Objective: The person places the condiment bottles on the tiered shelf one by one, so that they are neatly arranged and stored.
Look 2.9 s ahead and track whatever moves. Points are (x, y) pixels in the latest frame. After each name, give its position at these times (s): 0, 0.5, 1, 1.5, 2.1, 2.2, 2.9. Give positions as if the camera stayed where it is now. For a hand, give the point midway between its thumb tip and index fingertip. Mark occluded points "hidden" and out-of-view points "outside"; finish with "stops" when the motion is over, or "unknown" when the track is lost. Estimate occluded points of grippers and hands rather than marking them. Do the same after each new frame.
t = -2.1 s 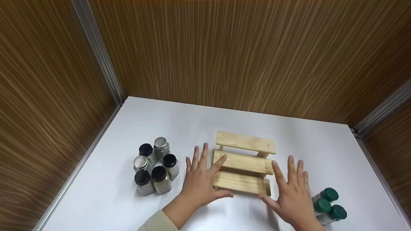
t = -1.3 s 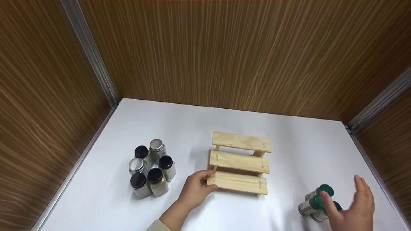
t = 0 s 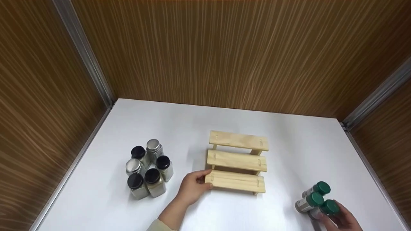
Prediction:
green-capped spice bottle: (324, 210) (337, 212) (343, 199) (313, 174) (271, 152) (267, 149) hidden
right hand: (329, 204) (341, 203) (347, 192) (320, 169) (277, 147) (272, 144) unknown

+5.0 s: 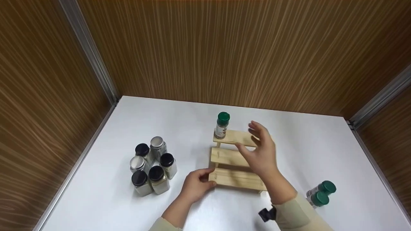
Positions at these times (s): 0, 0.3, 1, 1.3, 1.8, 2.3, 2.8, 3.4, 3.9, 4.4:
green-capped spice bottle: (317, 200) (317, 200) (317, 200) (317, 200) (317, 200) (315, 204) (314, 204) (313, 203) (304, 198) (294, 183)
right hand: (246, 131) (274, 135) (323, 159) (339, 178) (333, 192) (328, 196) (321, 198) (316, 199) (309, 193) (300, 177)

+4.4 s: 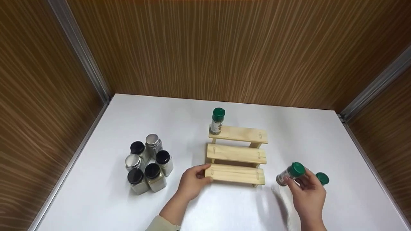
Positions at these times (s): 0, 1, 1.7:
green-capped spice bottle: (290, 174) (272, 137) hidden
right hand: (295, 170) (275, 133) unknown

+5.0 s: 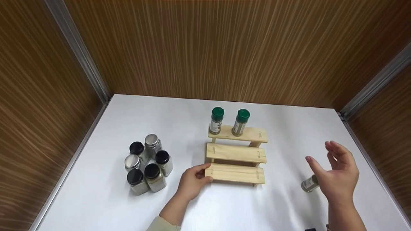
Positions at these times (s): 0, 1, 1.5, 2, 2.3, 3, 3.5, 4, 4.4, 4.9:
green-capped spice bottle: (311, 184) (311, 184) (316, 182) (312, 181) (306, 176) (296, 153) (287, 133) (275, 126) (269, 124) (266, 124)
right hand: (322, 149) (326, 174) (320, 178) (318, 179) (312, 173) (301, 149) (290, 128) (279, 121) (273, 119) (269, 120)

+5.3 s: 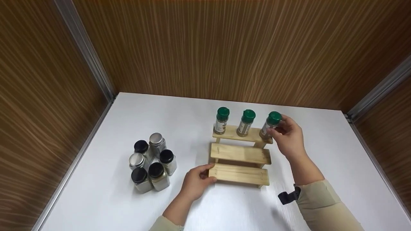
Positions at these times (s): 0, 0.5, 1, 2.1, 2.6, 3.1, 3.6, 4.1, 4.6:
left hand: (219, 170) (219, 170) (219, 170) (219, 170) (219, 170) (219, 170) (215, 171) (191, 165) (175, 164)
right hand: (274, 120) (274, 121) (280, 125) (277, 162) (270, 170) (267, 173) stops

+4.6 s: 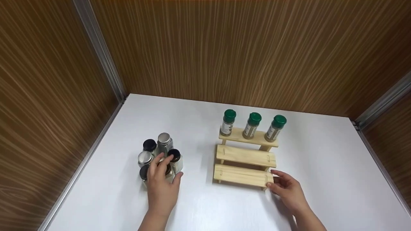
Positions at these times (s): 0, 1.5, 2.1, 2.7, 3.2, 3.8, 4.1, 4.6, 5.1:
black-lidded glass jar of tan spice: (168, 173) (182, 178) (184, 178) (195, 171) (207, 155) (219, 141) (222, 139) (227, 139) (230, 139)
left hand: (182, 163) (185, 173) (192, 173) (203, 166) (215, 151) (225, 137) (228, 135) stops

